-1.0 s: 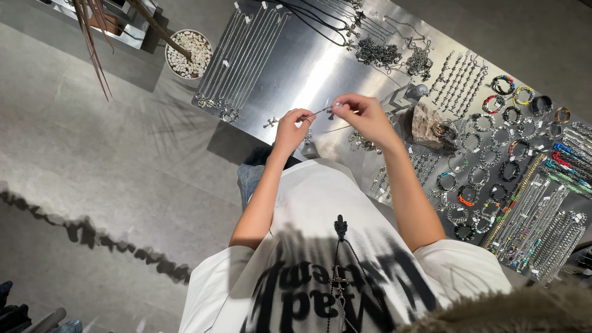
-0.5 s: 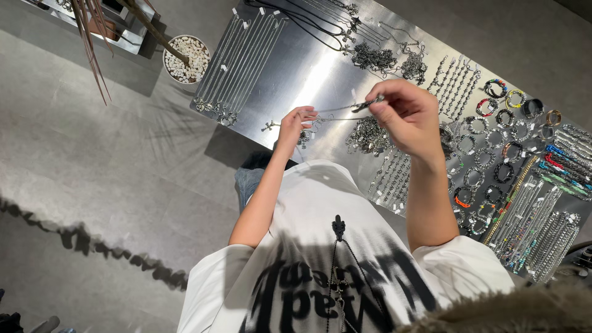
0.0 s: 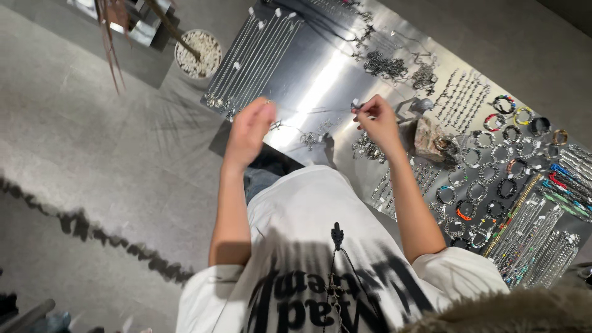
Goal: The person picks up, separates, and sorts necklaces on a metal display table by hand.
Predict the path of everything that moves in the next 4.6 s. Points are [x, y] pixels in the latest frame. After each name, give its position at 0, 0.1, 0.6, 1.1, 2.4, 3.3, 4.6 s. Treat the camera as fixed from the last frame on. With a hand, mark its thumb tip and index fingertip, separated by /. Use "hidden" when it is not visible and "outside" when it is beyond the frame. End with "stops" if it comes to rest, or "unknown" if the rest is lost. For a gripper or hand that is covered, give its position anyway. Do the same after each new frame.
thin silver chain necklace with dark pendant: [314, 112] [318, 115] [343, 126] [333, 124] [348, 38] [299, 72] [220, 214]
left hand: [266, 110]/[268, 122] [283, 119]/[284, 123] [334, 141]/[332, 133] [336, 130]/[327, 124] [302, 120]/[310, 114] [271, 127]/[272, 127] [208, 230]/[196, 225]
right hand: [357, 110]/[363, 107] [346, 116]/[353, 112] [316, 125]/[311, 120] [321, 133]/[317, 127] unknown

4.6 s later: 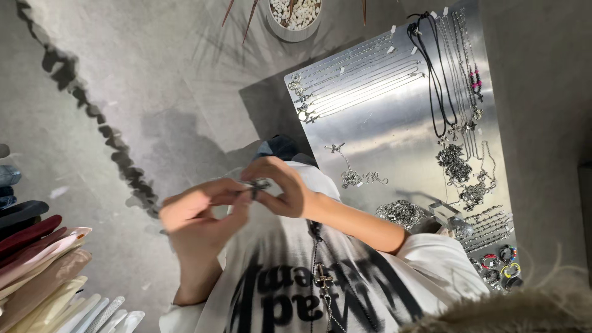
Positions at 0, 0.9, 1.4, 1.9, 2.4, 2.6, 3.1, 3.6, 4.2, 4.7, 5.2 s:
thin silver chain necklace with dark pendant: [257, 187] [232, 178] [279, 148] [350, 101] [355, 97] [355, 98] [350, 101] stops
left hand: [246, 199]/[240, 188] [176, 186]/[178, 180] [198, 166]/[203, 163] [288, 124]/[291, 124] [300, 116]/[300, 117] [299, 116]/[298, 117] [296, 125]/[294, 123] stops
right hand: [260, 194]/[257, 178] [278, 183]/[279, 181] [368, 127]/[362, 133] [421, 80]/[427, 70] [418, 76]/[419, 74] [415, 78]/[418, 75] [408, 80]/[414, 73] [408, 77]/[409, 76] [407, 72]/[411, 70] stops

